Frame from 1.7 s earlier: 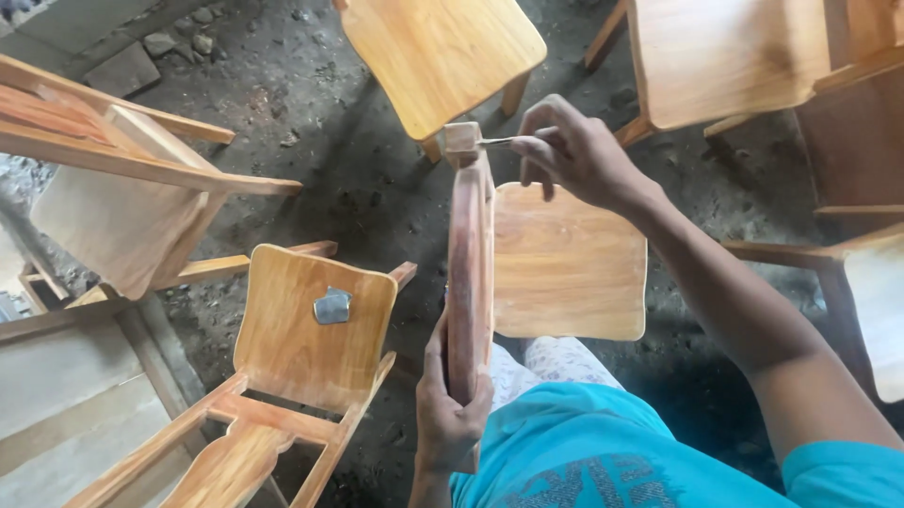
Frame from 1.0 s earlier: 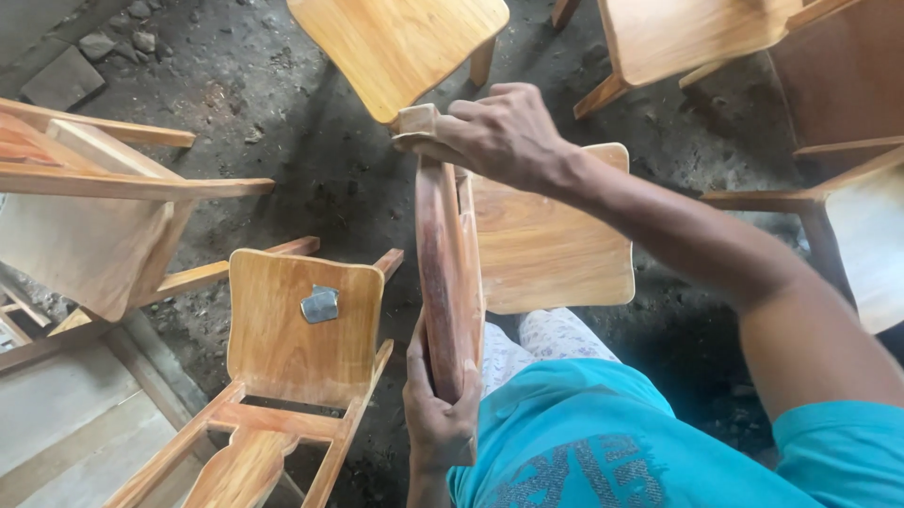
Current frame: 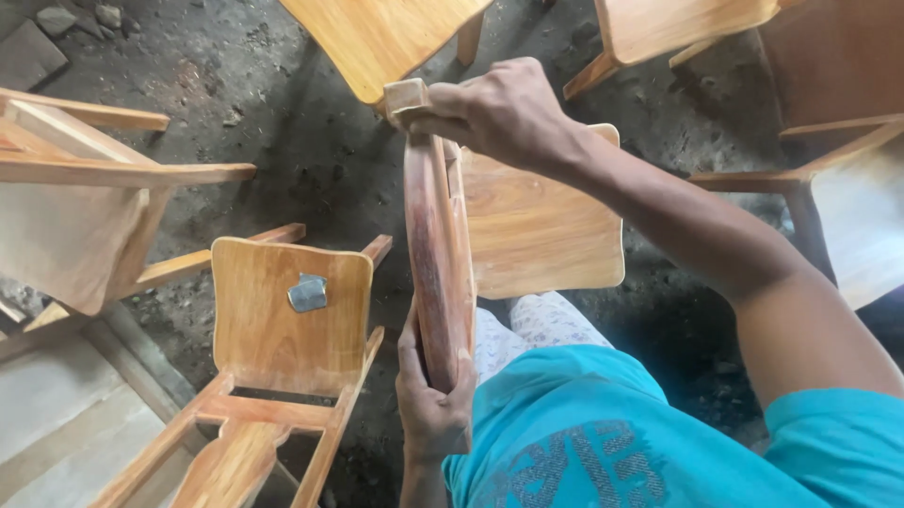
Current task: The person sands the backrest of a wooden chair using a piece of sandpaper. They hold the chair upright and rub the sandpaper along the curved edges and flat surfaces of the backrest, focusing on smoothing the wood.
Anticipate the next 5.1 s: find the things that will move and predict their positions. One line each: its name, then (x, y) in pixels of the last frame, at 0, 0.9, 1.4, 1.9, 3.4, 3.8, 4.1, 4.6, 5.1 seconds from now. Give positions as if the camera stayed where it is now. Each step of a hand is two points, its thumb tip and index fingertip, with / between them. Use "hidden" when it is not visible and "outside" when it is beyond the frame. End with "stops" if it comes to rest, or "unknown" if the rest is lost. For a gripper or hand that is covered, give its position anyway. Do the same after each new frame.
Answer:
wooden chair with reddish curved backrest: (446, 243) (445, 251) (456, 240) (455, 239) (459, 227) (455, 232) (457, 235) (442, 230) (448, 230)
folded piece of sandpaper: (421, 114) (430, 118) (475, 105) (420, 112) (433, 112) (417, 114) (436, 108) stops
left hand: (463, 358)/(415, 303) (465, 358)/(419, 309) (464, 356)/(414, 307) (466, 357)/(419, 310) (465, 355)/(409, 313) (462, 360)/(403, 323) (468, 360)/(416, 321) (470, 361)/(422, 311) (468, 357)/(420, 311)
right hand: (417, 130)/(456, 114) (414, 131)/(438, 118) (472, 126)/(520, 121) (402, 136)/(421, 108) (430, 132)/(436, 142) (411, 129)/(437, 127) (432, 126)/(442, 143) (433, 114)/(451, 140) (440, 120)/(446, 139)

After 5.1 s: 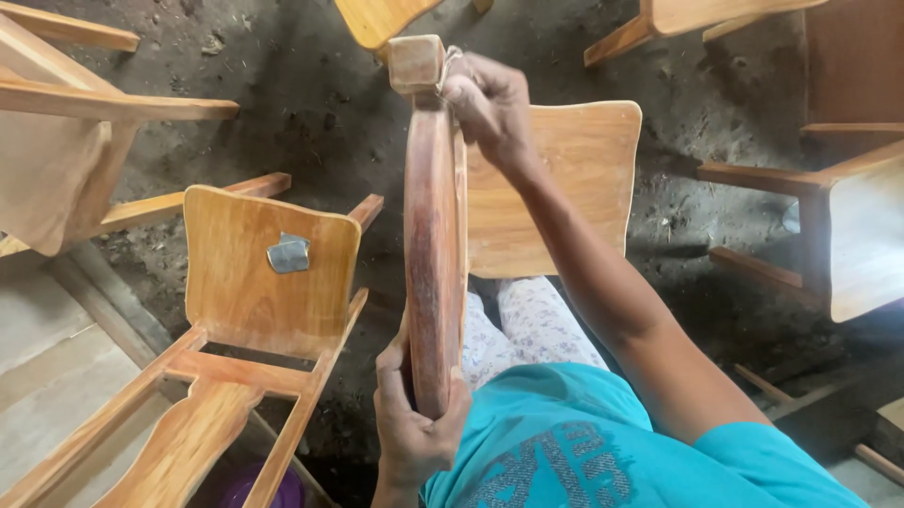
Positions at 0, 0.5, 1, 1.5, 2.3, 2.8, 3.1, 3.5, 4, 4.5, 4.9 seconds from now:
wooden chair with reddish curved backrest: (449, 226) (451, 222) (452, 222) (449, 226) (450, 264) (426, 346) (427, 336) (439, 308) (491, 460) stops
folded piece of sandpaper: (452, 65) (448, 65) (451, 70) (440, 76) (438, 134) (404, 124) (403, 112) (456, 107) (491, 142) (464, 157) (437, 226)
left hand: (459, 374)/(408, 317) (457, 375)/(403, 318) (455, 374)/(399, 319) (456, 375)/(402, 320) (457, 376)/(408, 321) (462, 390)/(414, 316) (462, 387)/(416, 316) (465, 372)/(419, 314) (465, 183)/(425, 124) (391, 170)/(370, 136) (403, 256)/(361, 211)
right hand: (452, 85)/(456, 108) (442, 87)/(459, 116) (458, 88)/(476, 121) (438, 88)/(475, 117) (483, 134)/(445, 115) (441, 122)/(402, 110) (443, 111)/(398, 105) (493, 107)/(465, 103) (542, 145)/(518, 144) (540, 224)/(515, 123) (485, 242)/(481, 247)

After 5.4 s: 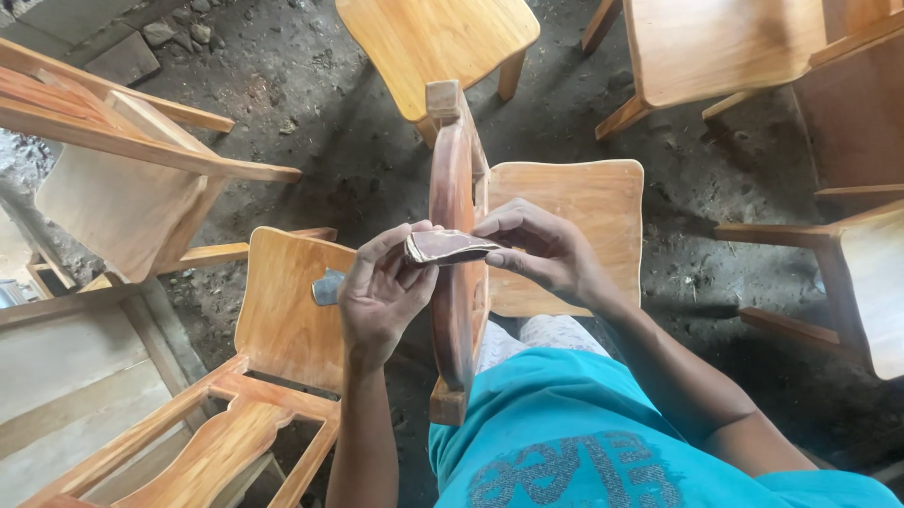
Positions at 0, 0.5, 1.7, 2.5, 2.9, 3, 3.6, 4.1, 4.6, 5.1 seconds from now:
wooden chair with reddish curved backrest: (469, 274) (469, 274) (469, 274) (469, 274) (472, 236) (472, 215) (464, 211) (462, 223) stops
folded piece of sandpaper: (449, 247) (459, 255) (463, 219) (476, 159) (436, 130) (423, 125) (534, 79) (449, 127) (450, 124) (492, 102)
left hand: (437, 279)/(405, 230) (433, 275)/(413, 246) (459, 244)/(444, 198) (461, 171)/(460, 138) (463, 218)/(418, 160) (466, 224)/(430, 166) (462, 228)/(432, 165) (461, 235)/(429, 169) (461, 232)/(429, 170) (448, 207)/(419, 160)
right hand: (484, 258)/(474, 227) (474, 266)/(463, 216) (480, 220)/(468, 203) (501, 164)/(497, 149) (458, 121)/(461, 123) (448, 126)/(458, 123) (540, 100)/(553, 90) (480, 119)/(490, 122) (479, 131)/(481, 128) (512, 101)/(517, 96)

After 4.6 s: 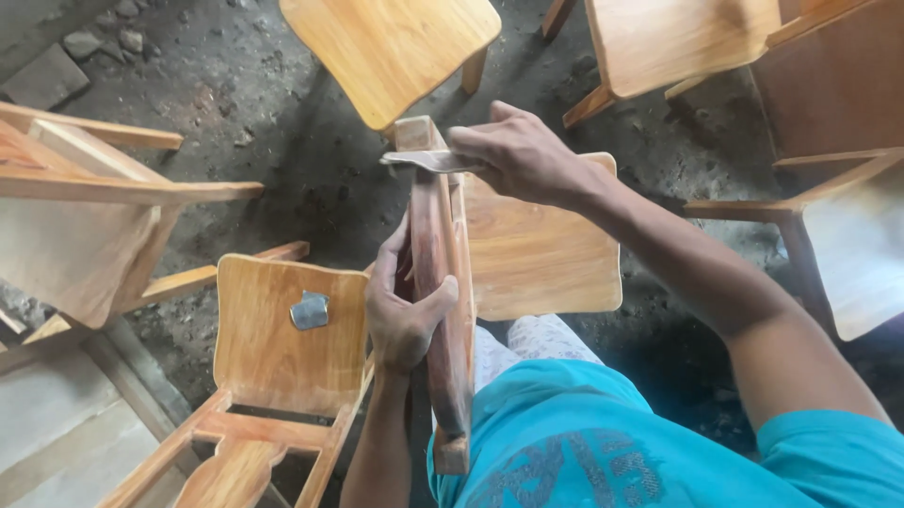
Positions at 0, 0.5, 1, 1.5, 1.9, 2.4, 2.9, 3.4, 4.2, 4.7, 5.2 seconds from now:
folded piece of sandpaper: (429, 161) (476, 143) (438, 155) (429, 161) (410, 158) (442, 143) (410, 167) (411, 167) (507, 106) (378, 167) (411, 123)
left hand: (454, 282)/(413, 216) (438, 260)/(402, 207) (413, 174)/(396, 154) (406, 171)/(389, 174) (391, 168)/(373, 172) (396, 160)/(390, 122) (408, 204)/(355, 144) (454, 303)/(412, 231) stops
right hand: (461, 166)/(464, 164) (497, 141)/(503, 136) (462, 156)/(457, 132) (463, 162)/(471, 160) (448, 165)/(450, 160) (471, 147)/(460, 132) (450, 147)/(455, 150) (441, 134)/(453, 162) (531, 120)/(498, 82) (410, 178)/(367, 154) (431, 127)/(398, 122)

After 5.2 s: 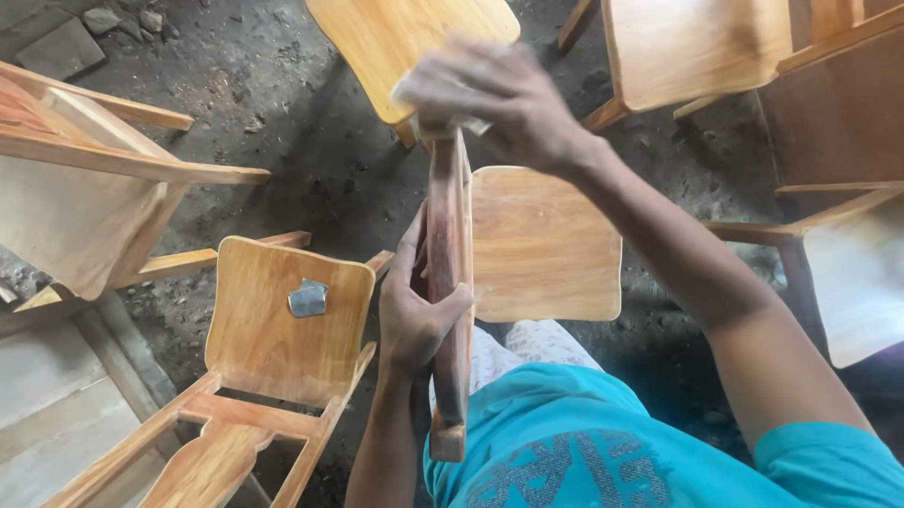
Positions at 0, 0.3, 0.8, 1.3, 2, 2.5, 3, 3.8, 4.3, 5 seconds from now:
folded piece of sandpaper: (435, 102) (412, 127) (442, 119) (432, 143) (504, 78) (467, 104) (449, 119) (427, 76) (407, 126) (424, 108)
left hand: (465, 290)/(426, 206) (465, 290)/(425, 208) (463, 292)/(427, 207) (461, 290)/(425, 207) (462, 290)/(427, 204) (463, 290)/(427, 202) (461, 286)/(427, 207) (460, 289)/(427, 219) (471, 323)/(426, 262) (466, 325)/(424, 265)
right hand: (453, 108)/(423, 99) (443, 150)/(405, 144) (471, 117)/(443, 120) (429, 126)/(468, 77) (505, 66)/(525, 58) (483, 135)/(463, 130) (467, 164)/(451, 128) (466, 93)/(449, 80) (438, 158)/(405, 129) (462, 113)/(425, 101)

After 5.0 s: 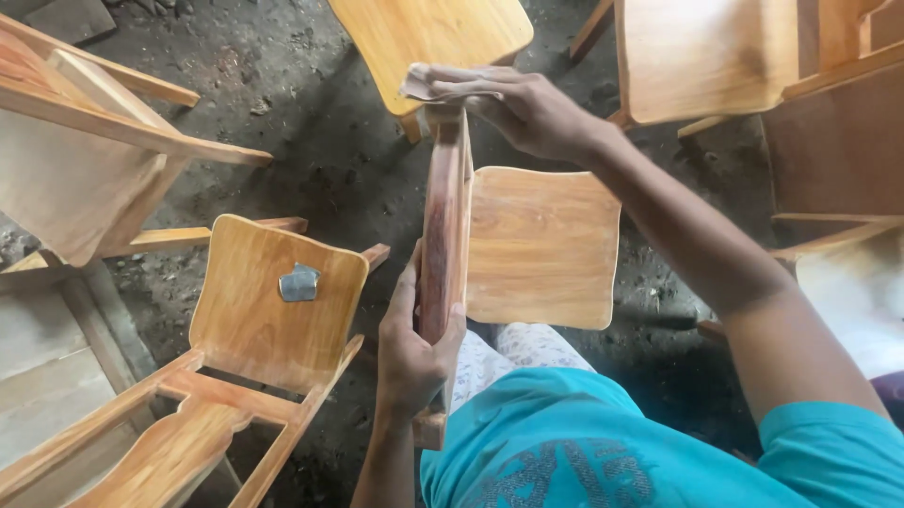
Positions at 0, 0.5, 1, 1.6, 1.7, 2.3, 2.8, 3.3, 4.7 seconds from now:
wooden chair with reddish curved backrest: (455, 248) (462, 240) (460, 254) (462, 264) (464, 268) (464, 263) (467, 254) (468, 259) (472, 265)
folded piece of sandpaper: (435, 85) (398, 94) (454, 110) (440, 114) (402, 101) (419, 80) (431, 97) (442, 113) (441, 128)
right hand: (473, 92)/(437, 77) (431, 119)/(396, 106) (507, 138)/(470, 122) (478, 145)/(439, 133) (441, 116)/(405, 110) (462, 74)/(462, 115) (465, 49)/(456, 30) (485, 133)/(443, 130) (476, 145)/(455, 125)

